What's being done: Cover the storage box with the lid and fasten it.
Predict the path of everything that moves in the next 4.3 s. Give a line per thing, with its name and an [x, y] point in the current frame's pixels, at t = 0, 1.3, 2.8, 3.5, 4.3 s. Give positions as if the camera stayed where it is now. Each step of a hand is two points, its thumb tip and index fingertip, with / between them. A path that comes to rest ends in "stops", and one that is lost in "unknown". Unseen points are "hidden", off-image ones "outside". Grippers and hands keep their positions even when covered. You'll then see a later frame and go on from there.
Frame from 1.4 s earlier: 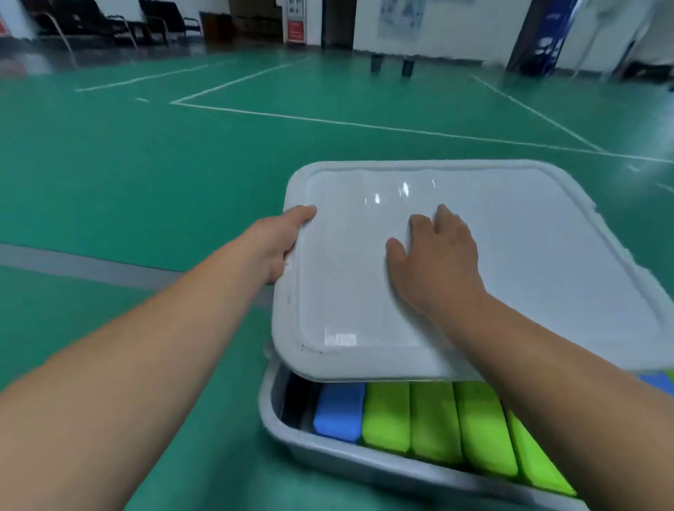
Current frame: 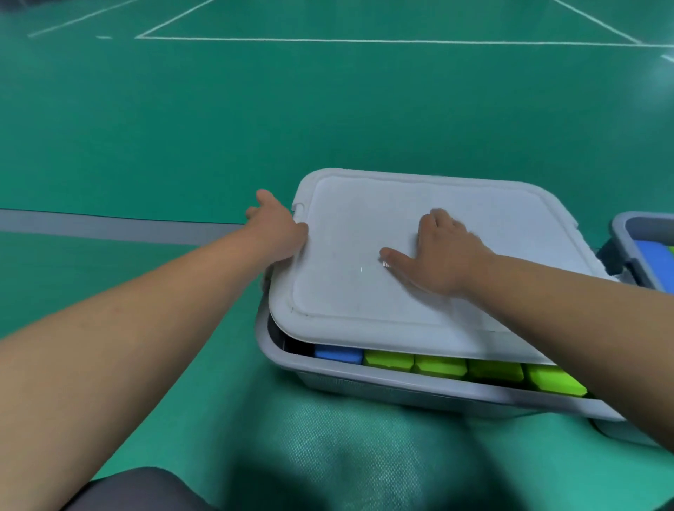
white plastic box lid: [437, 261] [439, 287] [383, 293] [375, 294] [377, 306]
left hand: [298, 223]/[265, 211] [285, 249]/[276, 258] [469, 271]/[455, 242] [452, 267]/[440, 238] [454, 261]/[443, 236]
right hand: [383, 251]/[426, 226] [372, 282]/[394, 242] [560, 248]/[576, 270] [540, 249]/[581, 278] [559, 243]/[565, 260]

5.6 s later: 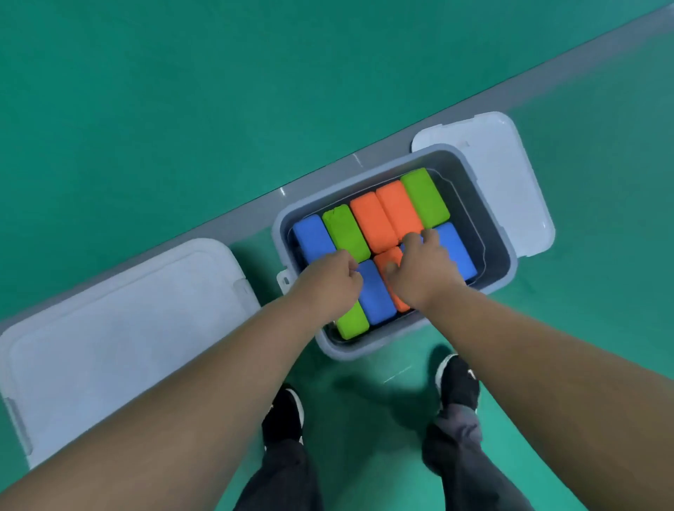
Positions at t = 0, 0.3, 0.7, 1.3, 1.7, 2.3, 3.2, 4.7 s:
white plastic box lid: [493, 181] [493, 181] [481, 186] [465, 191] [484, 171] [394, 96] [387, 215] [403, 235]
left hand: [355, 268]/[354, 264] [447, 217]/[447, 219] [542, 201]/[540, 204] [535, 217]/[529, 222] [533, 184]/[538, 189] [436, 122]/[446, 70] [354, 271]/[311, 259] [312, 312]/[289, 277]
right hand: [391, 262]/[409, 247] [484, 201]/[495, 196] [562, 211]/[570, 209] [543, 222]/[552, 223] [563, 179]/[562, 190] [498, 152]/[496, 134] [384, 244]/[371, 217] [329, 272]/[318, 229]

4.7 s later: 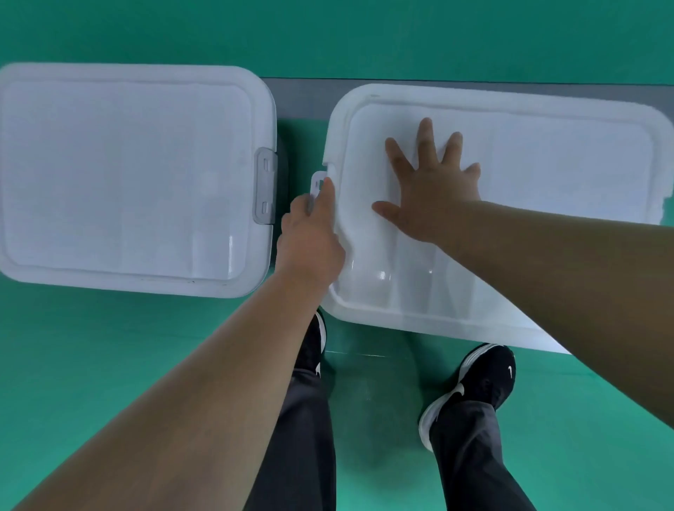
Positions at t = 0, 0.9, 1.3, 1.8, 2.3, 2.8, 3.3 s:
left hand: [328, 237]/[326, 178] [337, 210]/[313, 177] [325, 223]/[315, 168] [448, 240]/[474, 193] [539, 291]/[633, 238] stops
right hand: [377, 203]/[396, 139] [380, 202]/[389, 150] [381, 201]/[391, 149] [531, 223]/[534, 197] [634, 276]/[666, 245] [621, 252]/[670, 223] [608, 266]/[670, 233]

